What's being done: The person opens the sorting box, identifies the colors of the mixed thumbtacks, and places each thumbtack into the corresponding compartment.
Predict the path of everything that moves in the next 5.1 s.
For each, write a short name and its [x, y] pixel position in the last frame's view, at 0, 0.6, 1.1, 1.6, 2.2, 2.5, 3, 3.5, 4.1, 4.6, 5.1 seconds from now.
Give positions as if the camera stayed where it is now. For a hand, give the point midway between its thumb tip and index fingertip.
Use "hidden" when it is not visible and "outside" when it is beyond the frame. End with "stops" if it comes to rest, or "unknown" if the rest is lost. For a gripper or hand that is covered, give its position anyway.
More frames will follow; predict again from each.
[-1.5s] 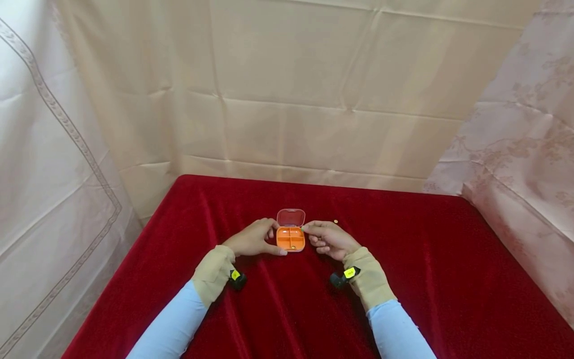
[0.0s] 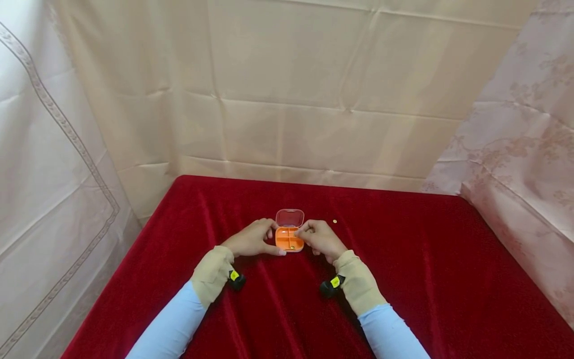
yellow thumbtack: [335, 221] [335, 221] [337, 220] [340, 218] [336, 214] [335, 214] [334, 214] [333, 215] [329, 217] [326, 218] [323, 219]
right hand: [299, 234] [338, 219] [335, 219] [339, 219] [339, 216] [339, 216] [338, 216] [337, 217] [333, 219] [329, 221] [326, 222]

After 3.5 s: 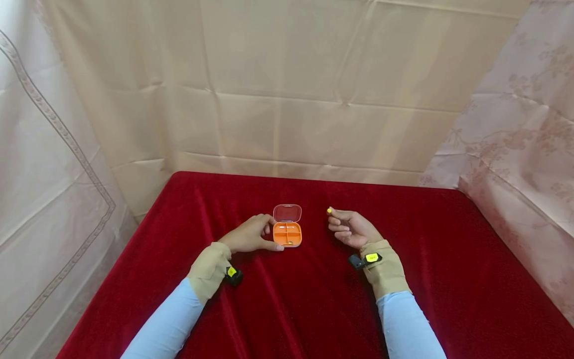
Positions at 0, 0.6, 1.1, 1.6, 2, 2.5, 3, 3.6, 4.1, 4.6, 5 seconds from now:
yellow thumbtack: [329, 210] [326, 212] [322, 214] [320, 215] [318, 216] [313, 218] [310, 220] [306, 221] [301, 224] [298, 225] [295, 225]
right hand: [334, 213] [330, 215] [326, 216] [323, 217] [322, 218] [317, 221] [314, 222] [310, 223] [305, 225] [300, 226] [298, 227]

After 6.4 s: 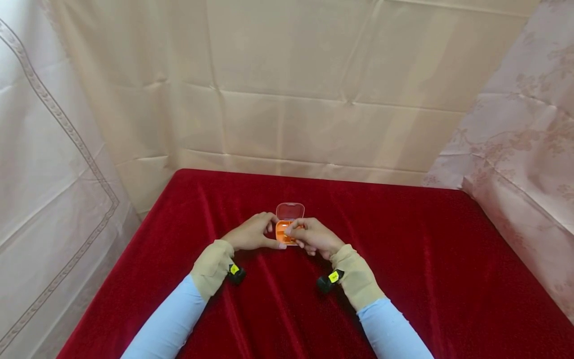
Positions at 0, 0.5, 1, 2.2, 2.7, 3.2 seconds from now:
right hand: [288, 233] [287, 237] [307, 214] [303, 220] [302, 235] [295, 237]

